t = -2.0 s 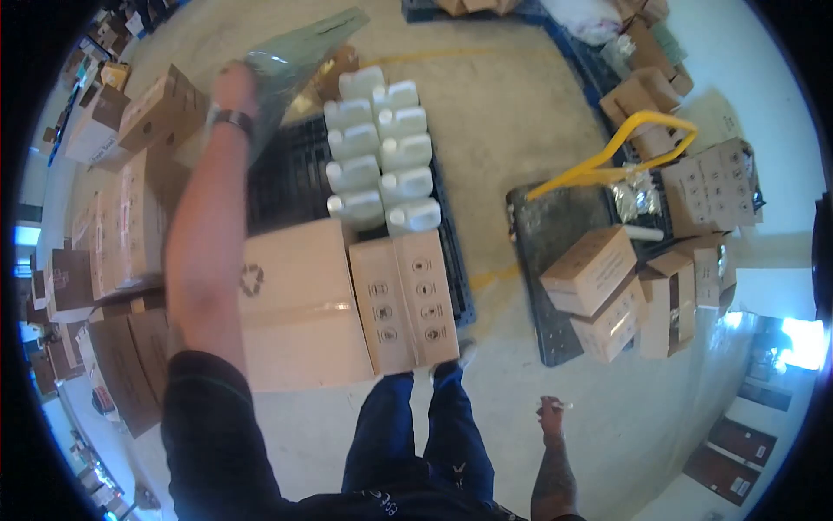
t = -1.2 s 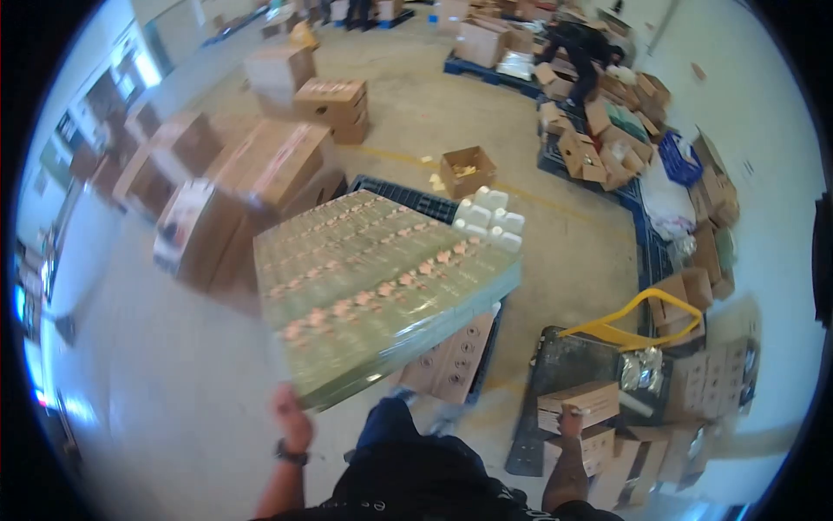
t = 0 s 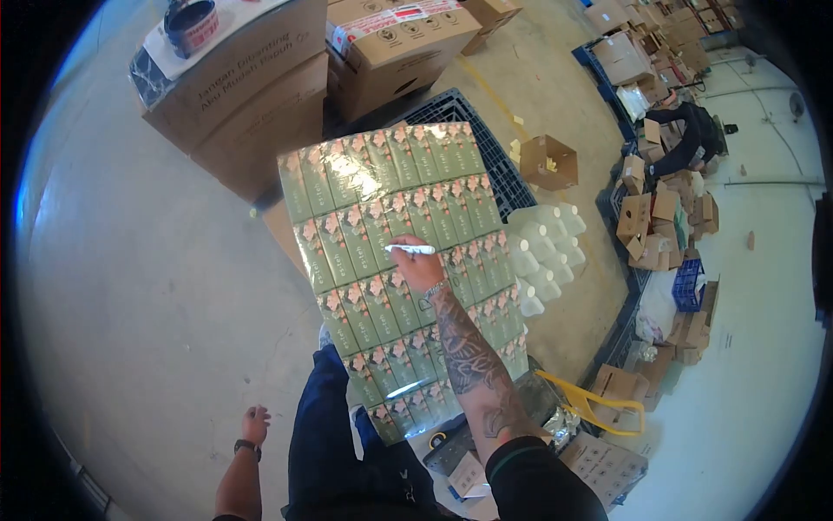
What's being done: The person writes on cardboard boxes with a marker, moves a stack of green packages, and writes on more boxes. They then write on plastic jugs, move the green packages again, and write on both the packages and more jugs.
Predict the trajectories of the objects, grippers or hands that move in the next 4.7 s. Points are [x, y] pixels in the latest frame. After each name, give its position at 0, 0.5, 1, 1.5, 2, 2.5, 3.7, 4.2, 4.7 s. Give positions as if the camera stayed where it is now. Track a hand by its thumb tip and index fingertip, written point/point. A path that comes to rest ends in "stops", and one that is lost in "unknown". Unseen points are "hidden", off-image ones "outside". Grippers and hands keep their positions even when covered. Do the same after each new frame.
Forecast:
shrink-wrapped pack of green boxes: [406, 267] [406, 267] [406, 267] [406, 267] [406, 267] [409, 263] [400, 285] stops
white marker: [411, 249] [401, 224] [408, 217] [420, 220] [431, 224] [488, 422] outside [518, 517] [615, 453]
left hand: [262, 405]/[267, 411] [277, 401]/[285, 408] [270, 397]/[280, 406] [273, 395]/[283, 405] [276, 374]/[283, 380] [327, 226]/[328, 204] [403, 479]/[388, 474] [461, 440]/[444, 435] [505, 395]/[485, 395]
right hand: [395, 251]/[394, 247] [383, 226]/[384, 226] [392, 222]/[393, 225] [406, 219]/[407, 221] [419, 226]/[420, 230] [486, 405]/[482, 407] outside/[489, 520] [523, 513]/[518, 510] [617, 448]/[613, 446]

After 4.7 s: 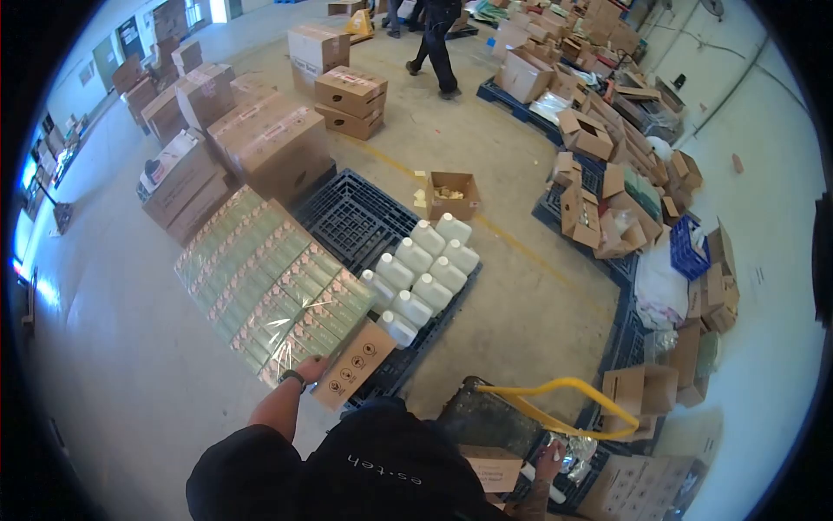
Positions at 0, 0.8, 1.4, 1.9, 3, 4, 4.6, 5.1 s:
white marker: [556, 452] [591, 261] [585, 228] [565, 214] [509, 221] [466, 230] stops
left hand: [326, 355]/[323, 363] [370, 357]/[376, 366] [499, 294]/[492, 298] [522, 305]/[519, 315] [499, 239]/[498, 245] [467, 232]/[467, 238] stops
right hand: [554, 444]/[550, 443] [588, 260]/[592, 258] [577, 228]/[579, 229] [557, 215]/[557, 216] [503, 220]/[501, 223] [463, 231]/[461, 233] stops

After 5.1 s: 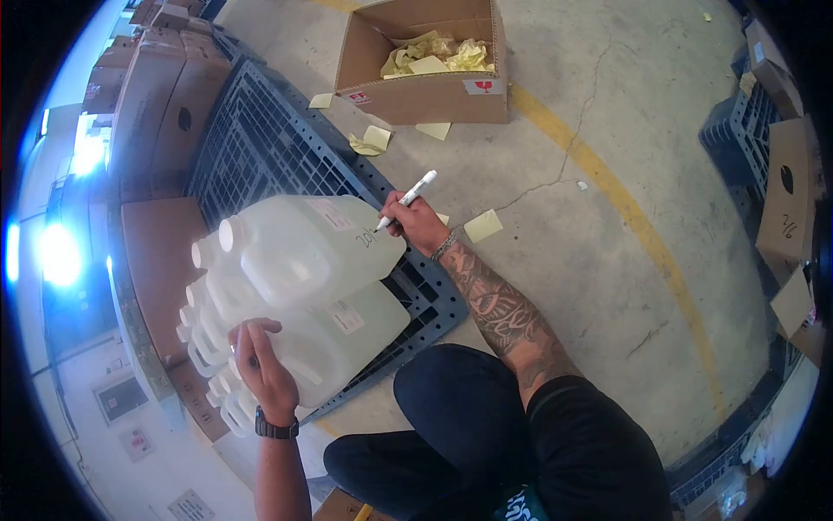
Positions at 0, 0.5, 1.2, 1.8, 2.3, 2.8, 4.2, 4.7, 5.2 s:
white marker: [406, 201] [437, 251] [411, 301] [413, 294] [416, 292] [450, 285] [413, 330] [420, 318] [308, 197]
white plastic jug: [332, 336] [332, 336] [332, 336] [332, 336] [332, 336] [332, 336] [317, 337] [333, 288] [255, 181]
left hand: [255, 329]/[275, 334] [253, 329]/[274, 333] [253, 333]/[275, 335] [251, 333]/[275, 334] [249, 333]/[273, 333] [247, 335]/[273, 336] [250, 370]/[258, 354] [249, 323]/[274, 306] [195, 277]/[188, 269]
right hand: [384, 208]/[386, 217] [411, 261]/[409, 270] [392, 311]/[387, 316] [394, 306]/[393, 311] [398, 300]/[399, 306] [415, 282]/[414, 271] [391, 347]/[395, 311] [386, 336]/[404, 300] [291, 223]/[300, 179]

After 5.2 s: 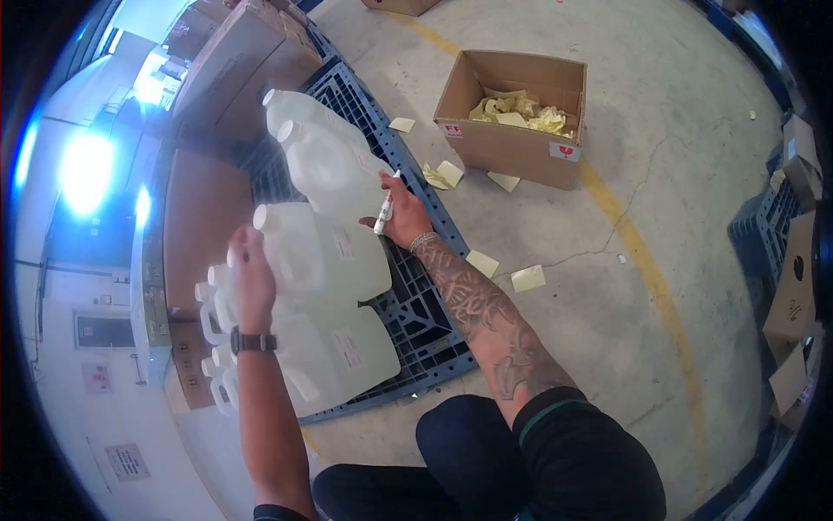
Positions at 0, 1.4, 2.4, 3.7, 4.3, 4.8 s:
white marker: [388, 203] [399, 239] [403, 236] [396, 319] stops
left hand: [259, 234]/[249, 226] [268, 233]/[279, 238] stops
right hand: [365, 222]/[386, 184] [383, 238]/[375, 243] [387, 235]/[383, 242] [379, 325]/[374, 330] [382, 321]/[378, 327] [382, 320]/[381, 327]

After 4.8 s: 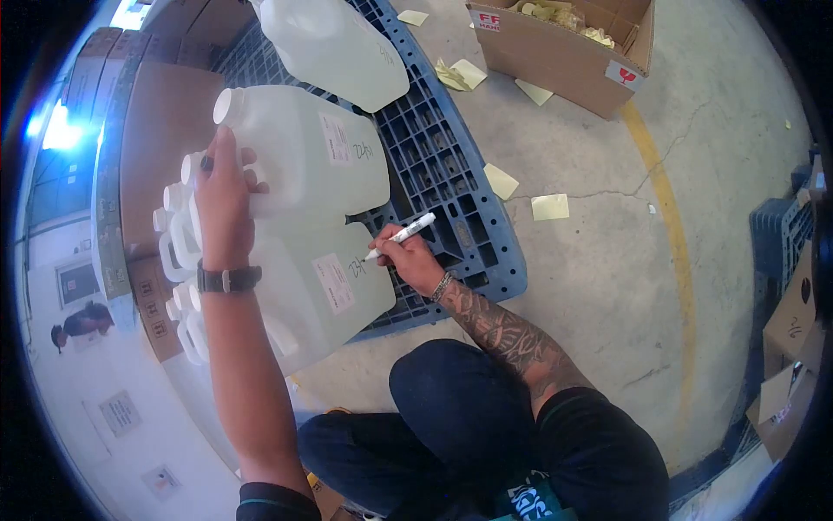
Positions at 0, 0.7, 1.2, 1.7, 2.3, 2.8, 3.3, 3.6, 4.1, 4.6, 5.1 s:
white marker: [400, 236] [420, 234] [362, 215] [294, 135] [357, 192] [433, 262] [430, 307] [421, 292] [307, 153] [349, 207] [345, 178]
white plastic jug: [307, 151] [316, 154] [322, 150] [235, 32] stops
white plastic jug: [320, 287] [320, 287] [320, 287] [320, 287] [316, 285] [313, 284] [340, 268] [350, 210] [269, 94] [276, 96] [276, 96]
left hand: [229, 127]/[243, 139] [222, 131]/[235, 133] [220, 125]/[234, 123] [177, 136]/[180, 129] [256, 375]/[241, 362] [326, 337]/[329, 315] [355, 312]/[368, 294] [349, 265]/[362, 251] [155, 275]/[148, 239] [194, 228]/[184, 192] [196, 226]/[188, 192]
right hand: [379, 242]/[376, 251] [394, 220]/[395, 203] [345, 211]/[349, 194] [289, 140]/[290, 121] [245, 164]/[241, 142] [399, 251]/[403, 233] [395, 340]/[413, 286] [382, 294]/[412, 261] [283, 148]/[294, 126] [332, 200]/[321, 197] [326, 176]/[318, 183]

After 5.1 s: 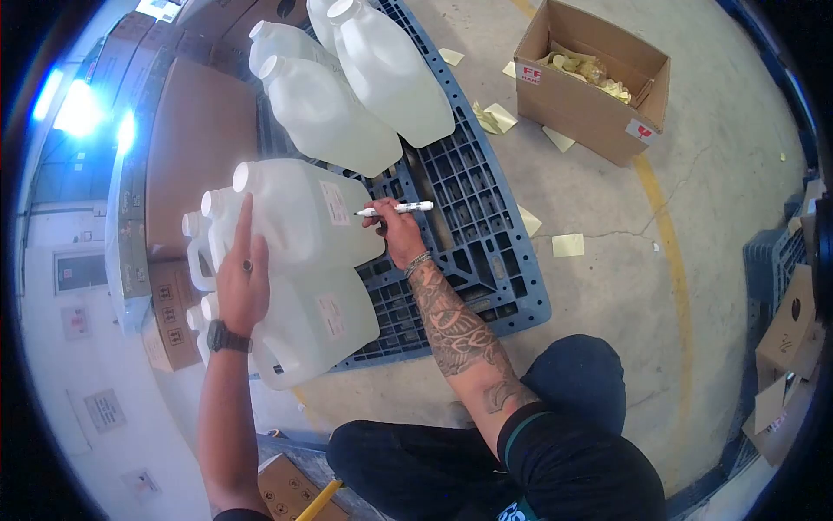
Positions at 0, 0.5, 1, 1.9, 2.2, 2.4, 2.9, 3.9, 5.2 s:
white marker: [396, 208] [397, 207] [401, 208] [412, 242] [384, 286] [378, 286] [382, 285] [388, 283] [342, 209]
white plastic jug: [312, 212] [312, 212] [312, 212] [312, 212] [312, 212] [312, 212] [312, 212] [312, 212] [352, 229]
left hand: [259, 237]/[248, 201] [258, 236]/[249, 199] [259, 236]/[249, 200] [259, 236]/[249, 201] [260, 236]/[250, 200] [260, 234]/[250, 199] [260, 235]/[250, 199] [260, 235]/[249, 197] [199, 305]/[208, 281]
right hand: [379, 205]/[368, 210] [379, 205]/[372, 211] [381, 204]/[376, 213] [394, 234]/[384, 243] [367, 283]/[358, 289] [362, 285]/[354, 291] [364, 285]/[358, 291] [370, 282]/[369, 291] [318, 222]/[343, 195]

